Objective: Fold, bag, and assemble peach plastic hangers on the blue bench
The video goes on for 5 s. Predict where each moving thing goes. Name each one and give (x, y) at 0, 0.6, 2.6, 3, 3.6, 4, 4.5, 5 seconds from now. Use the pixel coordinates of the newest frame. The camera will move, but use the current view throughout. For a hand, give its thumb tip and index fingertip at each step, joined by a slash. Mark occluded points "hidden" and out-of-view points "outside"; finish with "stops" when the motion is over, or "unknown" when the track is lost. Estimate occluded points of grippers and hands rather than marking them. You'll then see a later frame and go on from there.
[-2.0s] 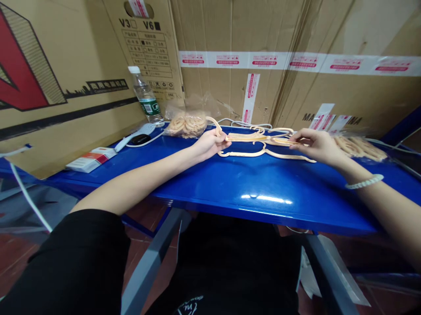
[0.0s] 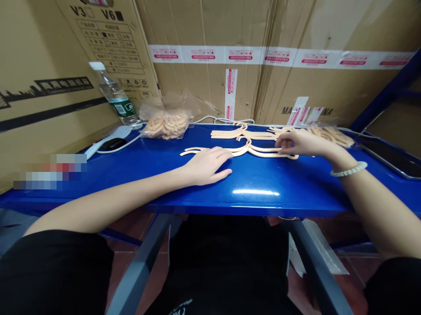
left hand: (231, 171)/(235, 159) (215, 151)/(218, 150) unknown
right hand: (278, 153)/(277, 151) (281, 158)/(283, 156) (287, 152)/(282, 154) (293, 125)/(285, 124) (289, 135)/(283, 133) (279, 136)/(272, 135) (282, 137)/(274, 139) (297, 131)/(291, 130)

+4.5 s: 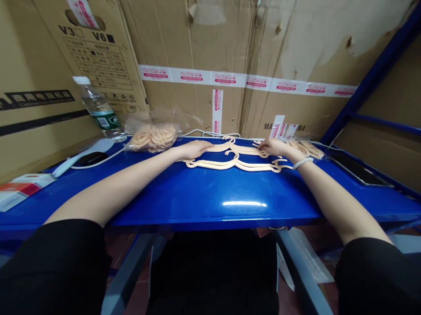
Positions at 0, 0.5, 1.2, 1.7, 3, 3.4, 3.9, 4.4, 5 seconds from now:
peach plastic hanger: (230, 145) (229, 145) (229, 145) (229, 145) (231, 140) (239, 130) (245, 140) (242, 145) (240, 143)
peach hanger end piece: hidden (263, 141) (263, 141) (222, 148) (187, 139) (183, 139) (189, 140) (189, 141) (184, 140)
left hand: (209, 149)/(214, 146) (202, 157)/(206, 158) (207, 161)/(212, 161) (224, 168)/(223, 163) (201, 144)/(202, 144) (203, 143)/(196, 142) (202, 152)/(196, 148) (202, 152)/(195, 149) (198, 152)/(191, 147)
right hand: (264, 149)/(257, 150) (277, 143)/(272, 142) (273, 142)/(273, 145) (230, 150)/(236, 156) (251, 149)/(253, 149) (258, 146)/(260, 141) (259, 152)/(262, 148) (259, 153)/(261, 149) (255, 157)/(260, 152)

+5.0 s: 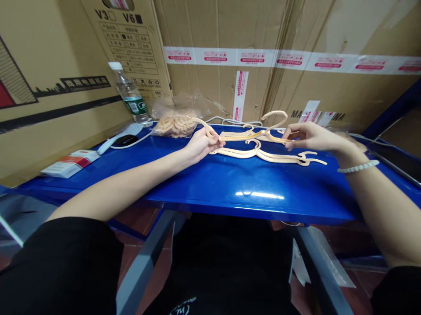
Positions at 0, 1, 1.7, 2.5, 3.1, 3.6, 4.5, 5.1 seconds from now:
peach plastic hanger: (266, 133) (259, 125) (256, 125) (264, 112) (256, 150) (259, 152) (254, 148) (255, 148)
peach hanger end piece: (207, 128) (201, 128) (200, 128) (202, 125) (203, 147) (203, 147) (201, 145) hidden
left hand: (219, 140)/(213, 135) (215, 141)/(209, 132) (212, 142)/(207, 134) (219, 131)/(224, 130) (233, 163)/(236, 168) (232, 162)/(238, 157) (229, 155)/(231, 152) (224, 156)/(224, 158)
right hand: (283, 148)/(287, 143) (276, 146)/(282, 142) (274, 147)/(281, 141) (281, 136)/(284, 131) (284, 165)/(287, 161) (285, 167)/(287, 163) (278, 161)/(276, 156) (278, 161)/(276, 156)

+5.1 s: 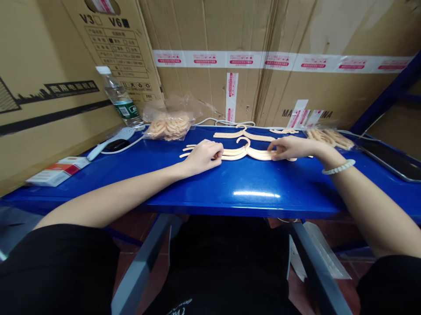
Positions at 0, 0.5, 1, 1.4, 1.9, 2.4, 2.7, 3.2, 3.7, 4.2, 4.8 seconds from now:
peach hanger end piece: (282, 131) (282, 131) (282, 131) (282, 131) (282, 131) (282, 131) (282, 131) (282, 131) (282, 133) (282, 126) (224, 141)
left hand: (218, 156)/(217, 158) (221, 152)/(218, 153) (210, 131)/(202, 138) (194, 131)/(192, 122) (199, 136)/(200, 127) (199, 136)/(202, 129) (202, 138)/(204, 132) (220, 167)/(224, 169) (231, 178)/(230, 181) (234, 179)/(235, 182) (241, 159)/(235, 154)
right hand: (270, 159)/(269, 154) (271, 159)/(269, 154) (271, 153)/(270, 149) (284, 137)/(284, 135) (301, 130)/(296, 126) (291, 136)/(289, 134) (290, 137)/(287, 138) (288, 136)/(288, 136) (295, 137)/(289, 137) (295, 129)/(293, 129) (241, 153)/(246, 151)

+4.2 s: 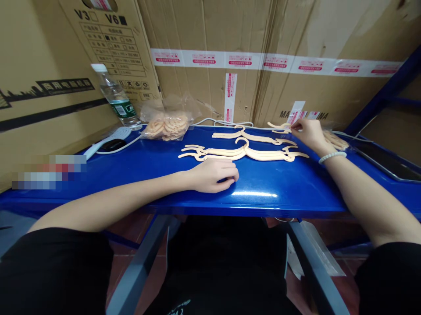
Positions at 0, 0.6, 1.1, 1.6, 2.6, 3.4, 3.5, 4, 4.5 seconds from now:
peach plastic hanger: (242, 133) (242, 133) (242, 133) (244, 132) (258, 126) (254, 133) (252, 129) (263, 105) (247, 148)
peach hanger end piece: (281, 128) (226, 142) (209, 128) (192, 124) (200, 127) (199, 131) (196, 130) (198, 109) (197, 148)
left hand: (233, 179)/(234, 182) (241, 160)/(234, 154) (226, 135)/(220, 140) (212, 127)/(207, 127) (213, 136)/(208, 134) (211, 143)/(208, 138) (209, 143)/(207, 137) (228, 151)/(231, 146) (240, 188)/(243, 180)
right hand: (292, 130)/(291, 130) (240, 154)/(245, 152) (257, 142)/(255, 142) (266, 142)/(265, 143) (275, 143)/(277, 137) (273, 145)/(275, 140) (272, 146)/(272, 141) (279, 136)/(276, 130) (277, 163)/(276, 159)

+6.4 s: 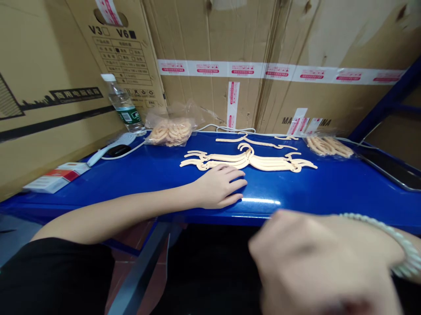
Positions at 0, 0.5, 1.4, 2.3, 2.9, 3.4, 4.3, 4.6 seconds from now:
peach hanger end piece: (286, 137) (286, 137) (286, 137) (283, 138) (289, 139) (276, 130) (213, 142) (202, 135)
left hand: (242, 196)/(246, 186) (238, 183)/(230, 173) (243, 204)/(254, 194) (243, 205)/(256, 197) (242, 205)/(255, 197) (243, 194)/(253, 188) (218, 138)/(216, 145) (208, 132)/(207, 136)
right hand: outside (260, 159)/(261, 155) (281, 134)/(279, 137) (295, 141)/(289, 139) (299, 142)/(293, 140) (282, 134)/(280, 132) (270, 146)/(265, 144) (272, 144)/(271, 146)

